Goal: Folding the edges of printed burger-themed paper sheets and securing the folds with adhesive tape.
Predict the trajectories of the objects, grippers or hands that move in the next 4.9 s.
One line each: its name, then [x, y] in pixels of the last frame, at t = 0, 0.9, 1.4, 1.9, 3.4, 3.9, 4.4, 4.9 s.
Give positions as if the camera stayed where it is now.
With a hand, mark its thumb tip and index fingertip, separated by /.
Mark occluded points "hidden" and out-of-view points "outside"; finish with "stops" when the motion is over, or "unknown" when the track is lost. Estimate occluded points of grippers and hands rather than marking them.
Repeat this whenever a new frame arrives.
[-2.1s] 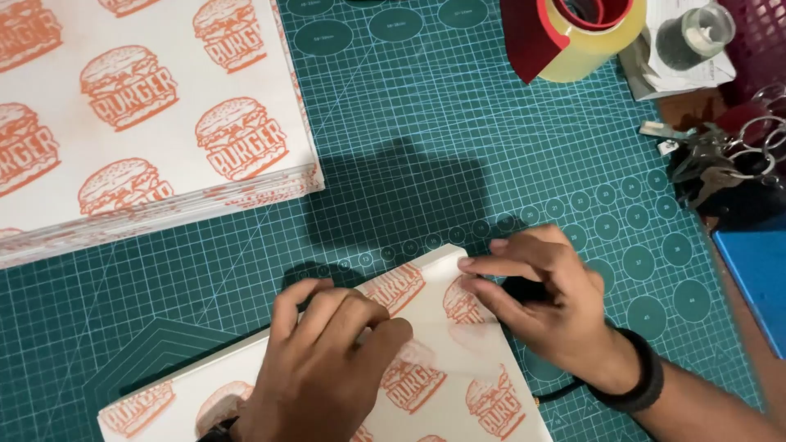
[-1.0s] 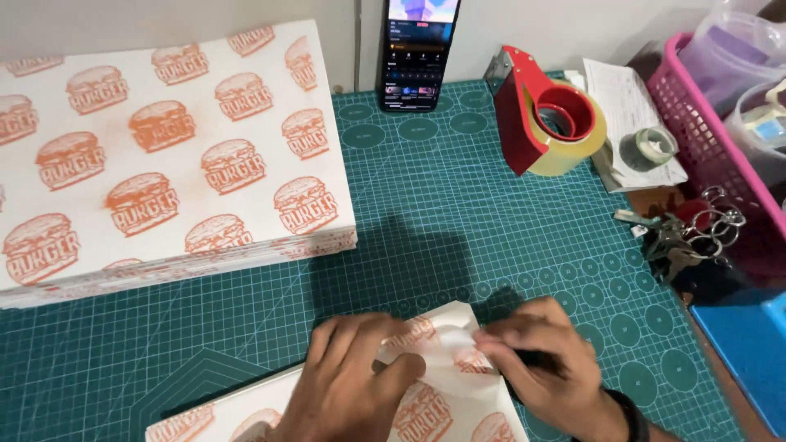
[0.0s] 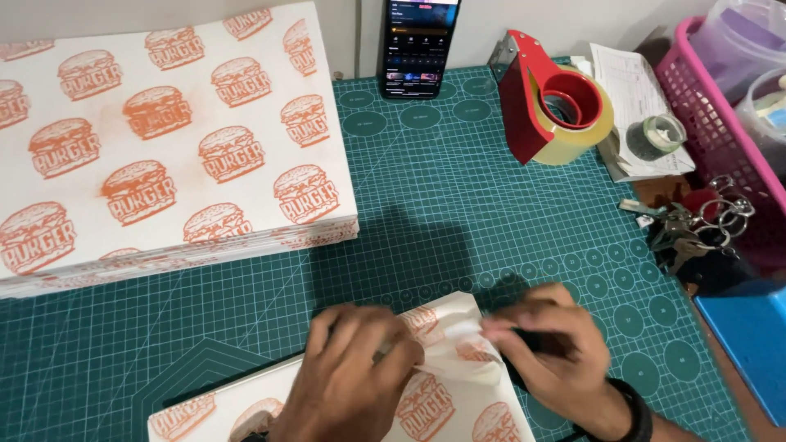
bunch of burger-printed paper sheets: [368, 415] [368, 419] [366, 424] [369, 422] [369, 427] stops
right hand: [488, 335]/[518, 321] [473, 324]/[489, 304] [473, 329]/[495, 308] [475, 325]/[496, 302] [477, 319]/[502, 296] [477, 322]/[497, 307] [477, 329]/[489, 315] [476, 326]/[488, 313]

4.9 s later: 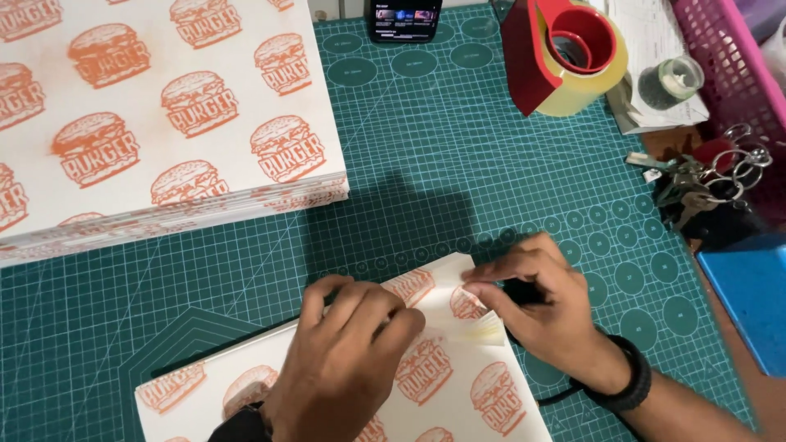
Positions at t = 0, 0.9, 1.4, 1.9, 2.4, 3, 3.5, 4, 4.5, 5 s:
bunch of burger-printed paper sheets: [366, 398] [356, 384] [365, 389] [374, 380] [367, 385] [355, 388] [357, 387] [360, 383] [364, 375] [371, 366]
left hand: [399, 317]/[408, 329] [401, 329]/[412, 325] [397, 320]/[411, 333] [400, 322]/[414, 325] [395, 320]/[410, 334] [401, 319]/[410, 325] [402, 325]/[412, 324] [406, 340]/[412, 329] [444, 372]/[412, 332] [433, 344]/[418, 317]
right hand: [474, 290]/[487, 276] [526, 317]/[531, 297] unknown

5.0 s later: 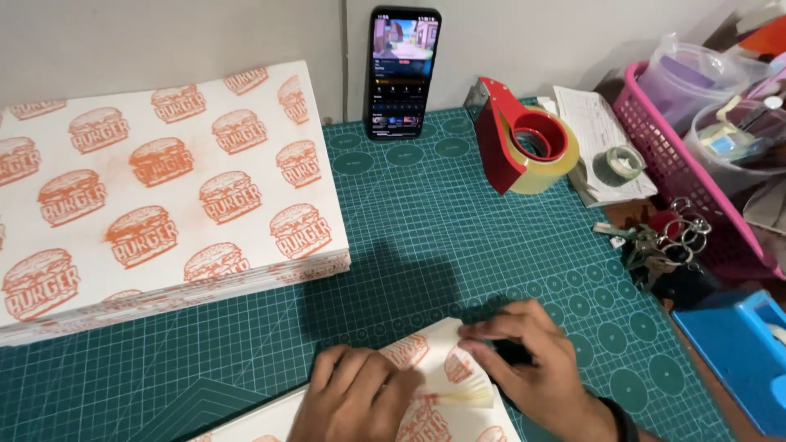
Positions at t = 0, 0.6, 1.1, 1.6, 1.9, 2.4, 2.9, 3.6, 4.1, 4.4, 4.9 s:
bunch of burger-printed paper sheets: [373, 427] [366, 440] outside outside outside [372, 439] outside [364, 440] outside outside outside
left hand: [430, 401]/[416, 377] [408, 398]/[409, 389] [403, 387]/[412, 388] [398, 379]/[410, 393] [400, 382]/[410, 391] [417, 396]/[413, 392] [430, 426]/[412, 385] [412, 405]/[410, 386] [398, 395]/[410, 389] [400, 398]/[409, 385] [396, 390]/[410, 384]
right hand: [464, 350]/[475, 329] [475, 357]/[496, 330] [476, 366]/[506, 337] [481, 380]/[510, 353] [479, 384]/[511, 358] [465, 359]/[484, 323] [484, 373]/[504, 366] [486, 361]/[501, 355] [470, 344]/[465, 334] [490, 354]/[488, 362] [465, 349]/[473, 335]

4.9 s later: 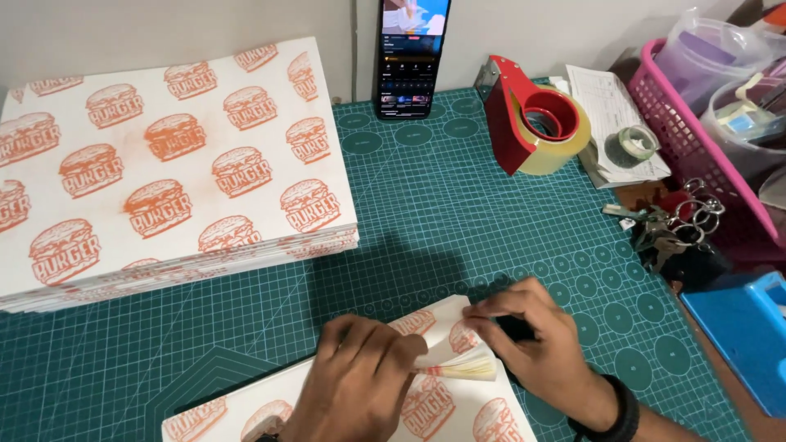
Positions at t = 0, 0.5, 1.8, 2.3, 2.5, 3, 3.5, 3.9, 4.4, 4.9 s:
right hand: [471, 325]/[479, 311] [482, 323]/[490, 313] [473, 331]/[489, 310] [473, 329]/[487, 310] [488, 332]/[498, 321] [488, 332]/[502, 321] [494, 329]/[509, 324] [484, 334]/[497, 324] [486, 334]/[498, 327] [491, 337]/[505, 330]

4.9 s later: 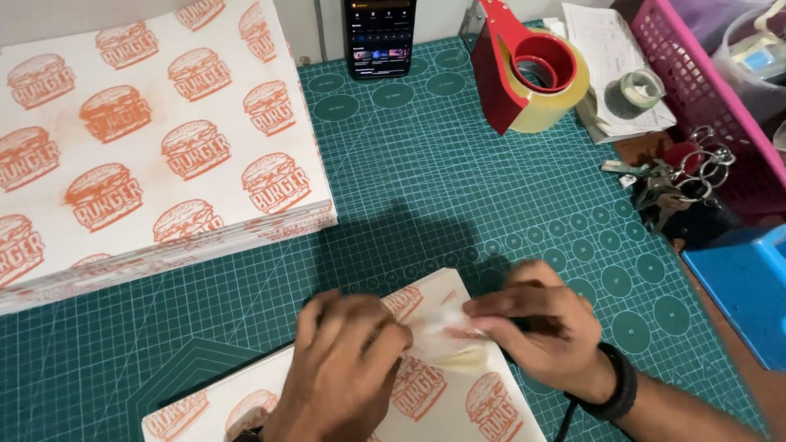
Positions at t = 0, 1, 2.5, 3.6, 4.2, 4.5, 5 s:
right hand: [480, 313]/[495, 305] [478, 311]/[486, 305] [460, 299]/[470, 279] [460, 295]/[463, 280] [462, 294]/[471, 277] [465, 309]/[475, 295] [460, 296]/[471, 274]

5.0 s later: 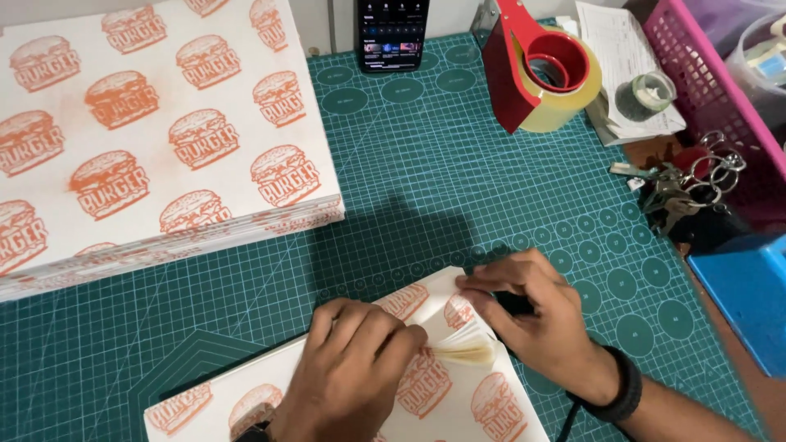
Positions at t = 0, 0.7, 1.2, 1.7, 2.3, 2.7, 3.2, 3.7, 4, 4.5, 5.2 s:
bunch of burger-printed paper sheets: [366, 408] [366, 406] [366, 406] [367, 410] [365, 413] [358, 428] outside outside outside outside outside
left hand: [400, 341]/[418, 339] [396, 339]/[424, 326] [401, 336]/[413, 339] [393, 342]/[413, 345] [400, 347]/[426, 332] [410, 377]/[432, 368] outside outside outside outside outside
right hand: [469, 297]/[481, 276] [472, 293]/[475, 280] [494, 320]/[500, 318] [469, 307]/[476, 290] [488, 373]/[522, 355] [511, 388]/[563, 361] [542, 301]/[545, 275] [505, 289]/[510, 268] [502, 287]/[507, 269] [497, 299]/[498, 272] [489, 311]/[486, 285]

